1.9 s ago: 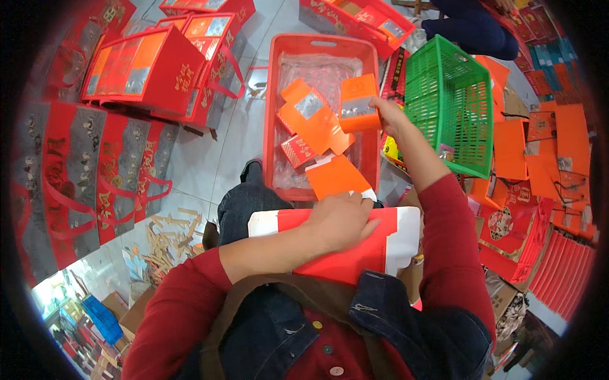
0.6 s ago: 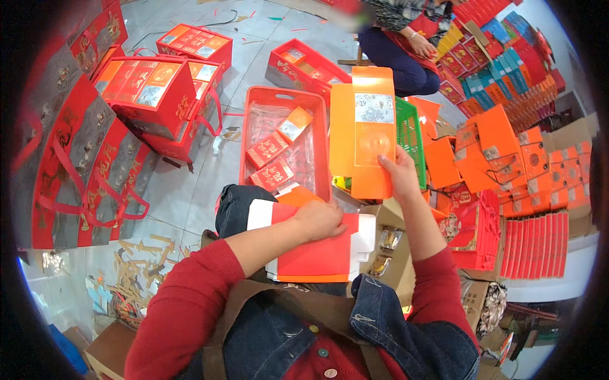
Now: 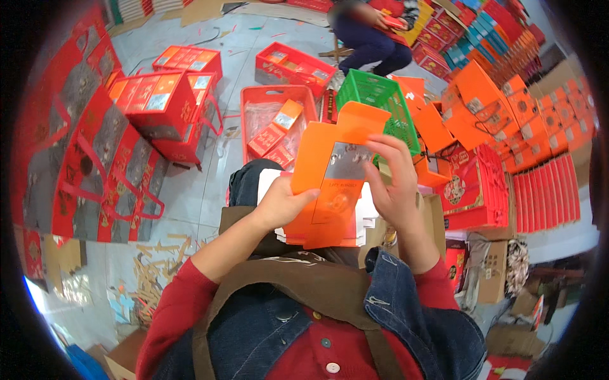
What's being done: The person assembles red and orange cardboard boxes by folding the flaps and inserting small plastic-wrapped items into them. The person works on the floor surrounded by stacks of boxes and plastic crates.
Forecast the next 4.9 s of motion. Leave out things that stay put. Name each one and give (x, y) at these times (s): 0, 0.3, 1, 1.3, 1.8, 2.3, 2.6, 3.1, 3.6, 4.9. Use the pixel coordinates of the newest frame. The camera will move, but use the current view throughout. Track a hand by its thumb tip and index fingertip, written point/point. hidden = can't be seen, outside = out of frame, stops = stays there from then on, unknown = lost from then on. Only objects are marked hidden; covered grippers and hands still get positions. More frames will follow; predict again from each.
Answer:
orange box with silver picture panel, folded from a flat blank: (333, 179) (343, 187) (366, 181) (362, 148) (327, 185) (330, 198) (330, 200) (330, 205) (333, 209) (352, 215)
left hand: (316, 193)/(318, 188) (313, 197)/(316, 189) (325, 244)/(356, 128) (348, 204)/(329, 103) (329, 181)/(307, 130) (314, 176)/(314, 161) (314, 172)/(317, 160) (321, 175)/(322, 160) (322, 173)/(326, 168) (337, 189)/(338, 168)
right hand: (367, 168)/(374, 142) (385, 154)/(387, 138) (407, 183)/(385, 175) (394, 156)/(419, 89) (340, 160)/(357, 139) (345, 178)/(342, 154) (349, 165)/(356, 146) (341, 170)/(334, 156) (343, 169)/(337, 161) (354, 184)/(347, 172)

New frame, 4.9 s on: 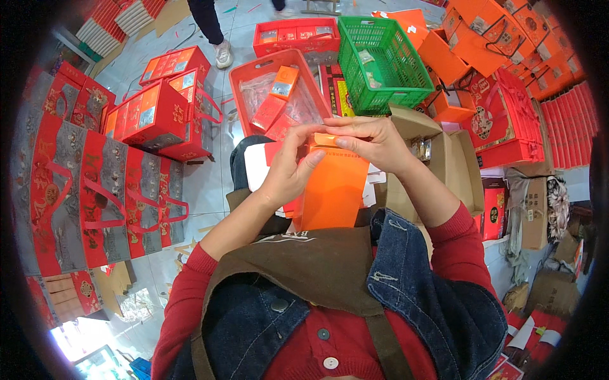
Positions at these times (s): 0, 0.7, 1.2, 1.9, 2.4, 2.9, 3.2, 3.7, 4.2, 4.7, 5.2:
orange box with silver picture panel, folded from a flat blank: (333, 183) (339, 185) (347, 193) (365, 203) (361, 192) (367, 177) (367, 174) (368, 158) (320, 136) (274, 147) (277, 170)
plastic-wrapped pastry: (422, 181) (422, 181) (422, 181) (422, 181) (422, 181) (422, 181) (422, 181) (422, 181) (415, 189) (401, 149) (331, 174)
left hand: (322, 152)/(318, 128) (329, 157)/(329, 133) (339, 160)/(342, 136) (370, 166)/(375, 154) (364, 156)/(367, 148) (371, 160)/(369, 145) (365, 160)/(363, 148) (361, 153)/(370, 140) (320, 131)/(312, 100) (230, 123)/(229, 117) (230, 159)/(229, 143)
right hand: (339, 142)/(329, 130) (357, 143)/(348, 134) (364, 150)/(357, 143) (395, 168)/(394, 165) (390, 163)/(390, 164) (386, 162)/(389, 154) (381, 163)/(386, 154) (394, 142)/(395, 140) (411, 185)/(420, 192) (411, 154)/(413, 134) (327, 167)/(322, 148)

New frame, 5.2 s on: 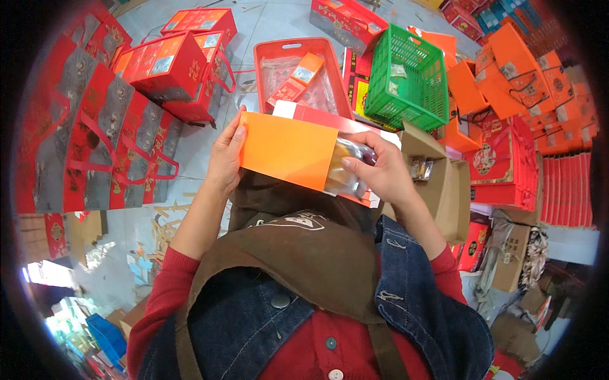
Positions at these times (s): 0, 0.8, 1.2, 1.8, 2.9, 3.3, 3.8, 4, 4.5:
orange box with silver picture panel, folded from a flat blank: (288, 150) (323, 161) (312, 180) (316, 182) (316, 185) (313, 185) stops
left hand: (244, 126)/(246, 110) (279, 183)/(279, 157) (298, 148)/(297, 123) (304, 134)/(305, 124) (310, 159)/(308, 140) (311, 164)/(313, 137) (316, 170)/(311, 126) (316, 171)/(309, 133) (304, 166)/(298, 143)
right hand: (346, 160)/(344, 139) (358, 144)/(351, 131) (333, 162)/(355, 117) (350, 126)/(339, 107) (337, 154)/(330, 138) (342, 154)/(338, 140) (326, 147)/(326, 139) (318, 153)/(316, 143) (346, 156)/(345, 150)

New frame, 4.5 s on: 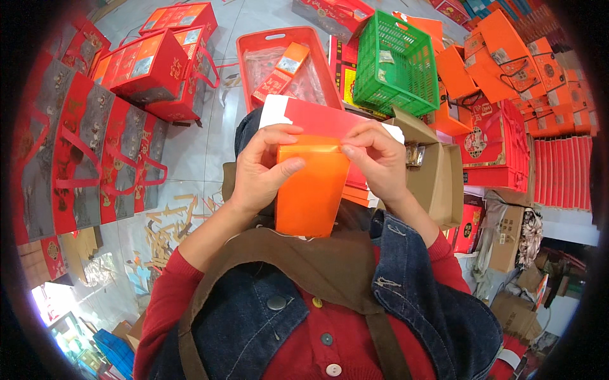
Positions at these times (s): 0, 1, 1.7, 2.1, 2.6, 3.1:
orange box with silver picture panel, folded from a flat blank: (312, 186) (328, 136) (295, 155) (295, 53) (276, 92) (285, 95)
stack of flat red and orange box blanks: (328, 128) (328, 128) (328, 128) (328, 128) (342, 165) (328, 82)
left hand: (304, 165)/(296, 141) (269, 99)/(282, 96) (287, 166)/(284, 133) (283, 35)/(270, 8) (262, 72)/(256, 75) (275, 81)/(262, 75)
right hand: (347, 152)/(346, 145) (324, 144)/(320, 110) (302, 161)/(309, 127) (304, 93)/(308, 62) (376, 162)/(382, 141) (341, 84)/(347, 81)

